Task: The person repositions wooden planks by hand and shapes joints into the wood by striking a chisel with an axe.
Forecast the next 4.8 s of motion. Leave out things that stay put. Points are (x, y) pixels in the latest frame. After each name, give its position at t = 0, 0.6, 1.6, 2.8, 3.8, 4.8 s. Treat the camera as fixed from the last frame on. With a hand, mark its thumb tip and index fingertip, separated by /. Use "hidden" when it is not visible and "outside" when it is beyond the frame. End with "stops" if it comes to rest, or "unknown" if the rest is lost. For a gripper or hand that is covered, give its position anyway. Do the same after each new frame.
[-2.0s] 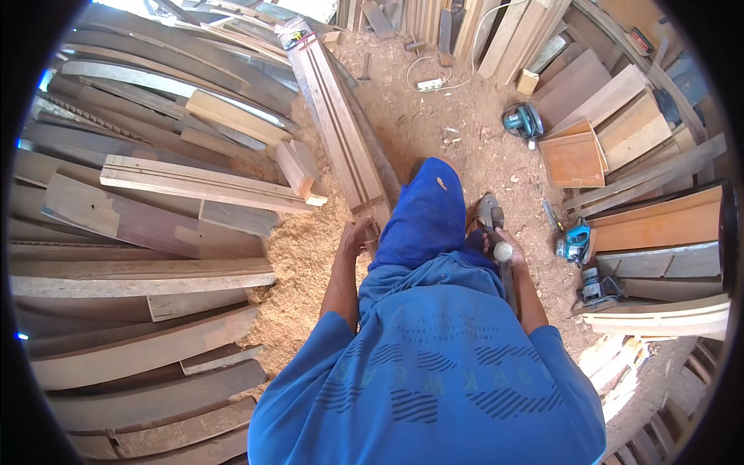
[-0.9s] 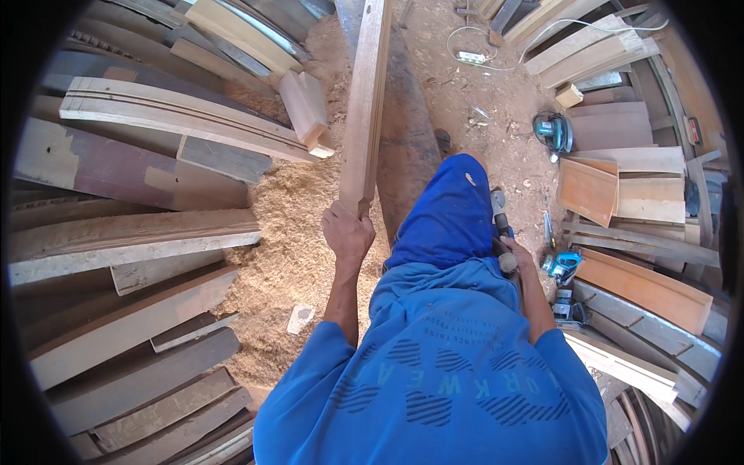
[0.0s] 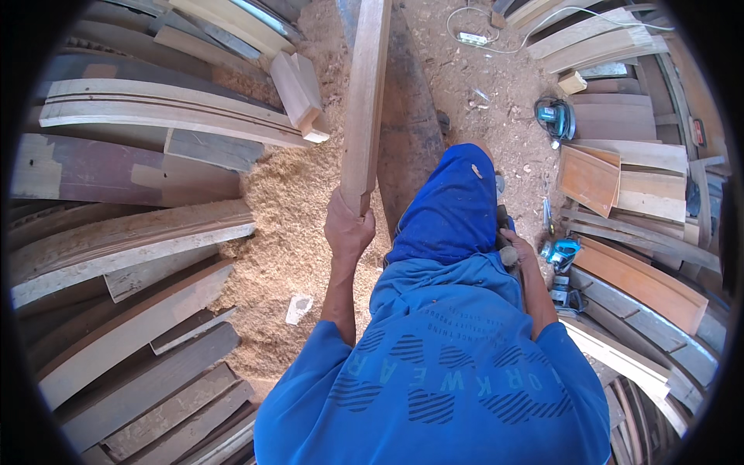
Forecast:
grooved wooden plank with notched end: (365, 93) (358, 95) (372, 102) (383, 71) (393, 65) (393, 65)
axe with dark handle: (508, 232) (507, 230) (508, 231) (532, 240) (505, 202) (440, 132)
chisel with round-topped handle: (506, 238) (505, 236) (503, 237) (534, 225) (379, 107) (385, 147)
left hand: (370, 206)/(339, 185) (375, 211)/(330, 188) (389, 211)/(371, 179) (382, 176)/(364, 164) (407, 99)/(394, 99) (410, 131)/(402, 111)
right hand: (500, 229)/(493, 231) (500, 227)/(493, 230) (499, 229)/(491, 231) (534, 208)/(525, 210) (474, 201)/(477, 207) (430, 145)/(442, 130)

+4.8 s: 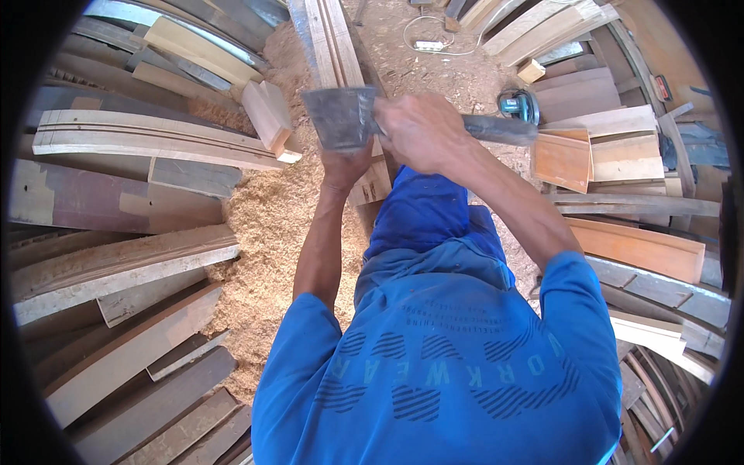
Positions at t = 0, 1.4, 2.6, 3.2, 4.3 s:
axe with dark handle: (389, 120) (396, 70) (400, 67) (382, 76) (411, 104)
chisel with round-topped handle: (346, 146) (330, 123) (336, 118) (327, 127) (356, 136)
left hand: (369, 129)/(358, 111) (354, 112)/(343, 111) (356, 113)/(346, 112) (347, 115)/(337, 113) (380, 120)/(370, 105)
right hand: (383, 132)/(391, 118) (388, 91)/(392, 80) (386, 97)/(389, 79) (367, 107)/(379, 98) (401, 123)/(417, 118)

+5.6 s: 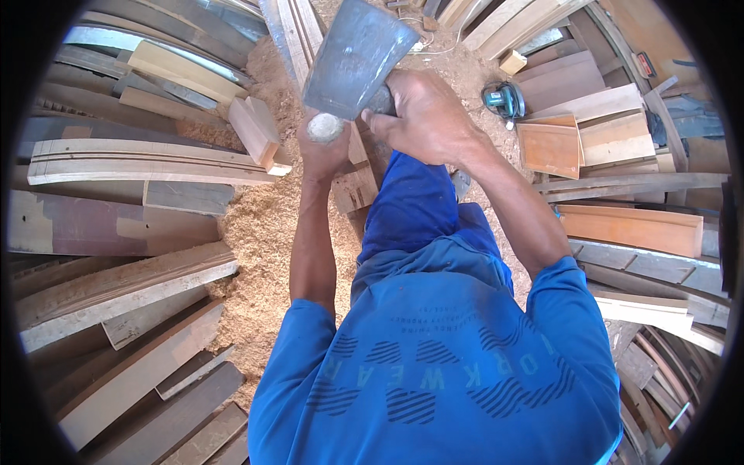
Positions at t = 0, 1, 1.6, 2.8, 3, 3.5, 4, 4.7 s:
axe with dark handle: (374, 84) (370, 103) (365, 84) (359, 68) (371, 102) (373, 110) (444, 131) (567, 142)
chisel with round-topped handle: (324, 129) (328, 134) (325, 133) (329, 124) (329, 132) (382, 155) (450, 189) (424, 119)
left hand: (350, 117)/(340, 104) (352, 124)/(341, 109) (348, 121)/(337, 109) (350, 118)/(341, 107) (352, 117)/(342, 104) (357, 119)/(343, 101) (469, 191)/(479, 182) (442, 128)/(433, 120)
right hand: (378, 118)/(383, 100) (382, 124)/(387, 109) (372, 115)/(386, 104) (378, 94)/(370, 79) (384, 121)/(384, 104) (377, 130)/(382, 114) (432, 154)/(430, 141) (552, 133)/(552, 131)

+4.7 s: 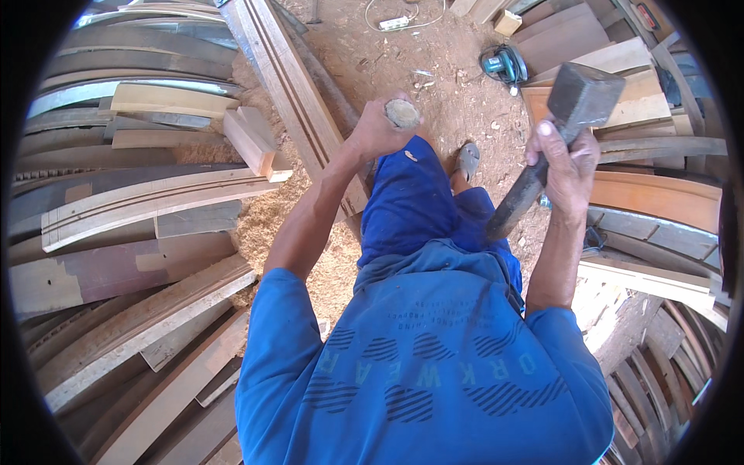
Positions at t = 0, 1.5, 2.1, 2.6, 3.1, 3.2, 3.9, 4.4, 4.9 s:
grooved wooden plank with notched end: (296, 105) (296, 105) (296, 105) (291, 102) (294, 120) (294, 122) (292, 123) (290, 127) (293, 131)
axe with dark handle: (560, 130) (460, 160) (470, 190) (500, 200) (499, 208) (497, 208) (496, 206) (492, 203) (492, 201)
chisel with round-topped handle: (400, 116) (407, 168) (480, 193) (505, 235) (500, 231) (500, 230) (501, 229) (503, 227) (507, 227)
left hand: (421, 122)/(410, 114) (417, 180)/(415, 163) (451, 215)/(445, 183) (353, 195)/(310, 177) (330, 206)/(327, 176) (328, 208)/(327, 177) (328, 210)/(325, 178) (340, 208)/(336, 192) (335, 211)/(323, 195)
right hand: (540, 123)/(542, 117) (451, 181)/(458, 172) (465, 173)/(464, 169) (488, 218)/(489, 207) stops

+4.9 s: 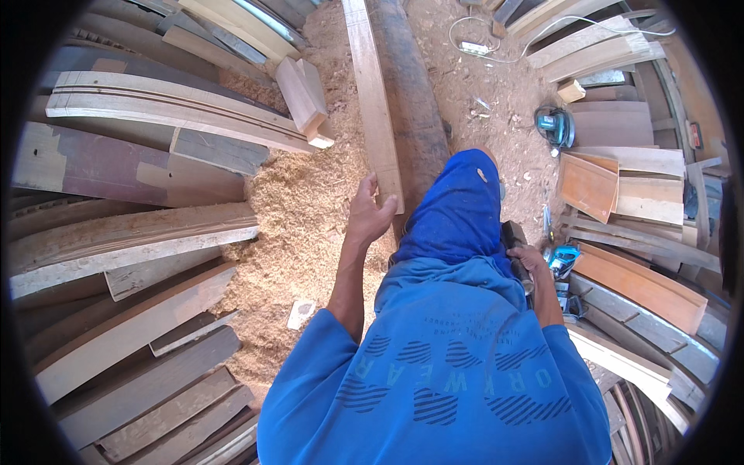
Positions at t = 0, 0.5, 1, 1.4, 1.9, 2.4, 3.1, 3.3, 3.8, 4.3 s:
left hand: (386, 196)/(378, 176) (367, 176)/(365, 178) (367, 171)/(369, 171) (419, 186)/(383, 167) (419, 199)/(375, 175) (377, 180)/(352, 174) (395, 185)/(390, 183) (398, 191)/(394, 187) (362, 190)/(352, 188) (392, 212)/(378, 189)

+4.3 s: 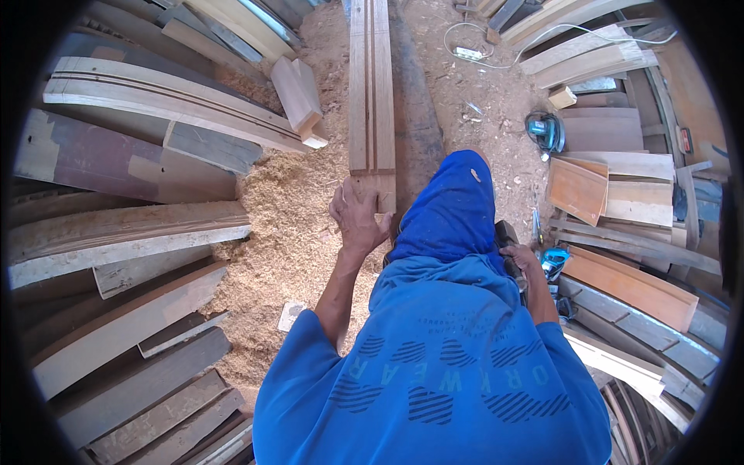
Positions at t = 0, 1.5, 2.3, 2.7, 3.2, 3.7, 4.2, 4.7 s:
grooved wooden plank with notched end: (372, 99) (343, 158) (335, 158) stops
grooved wooden plank: (181, 99) (181, 99) (181, 99) (168, 104) (159, 91) (267, 65) (370, 106) (378, 107)
left hand: (386, 213)/(372, 190) (346, 259)/(334, 256) (177, 120)/(157, 140) (161, 94)/(151, 102) (245, 119)/(215, 128) (275, 108)/(252, 91) (361, 137)/(339, 125) (375, 149)/(351, 131)

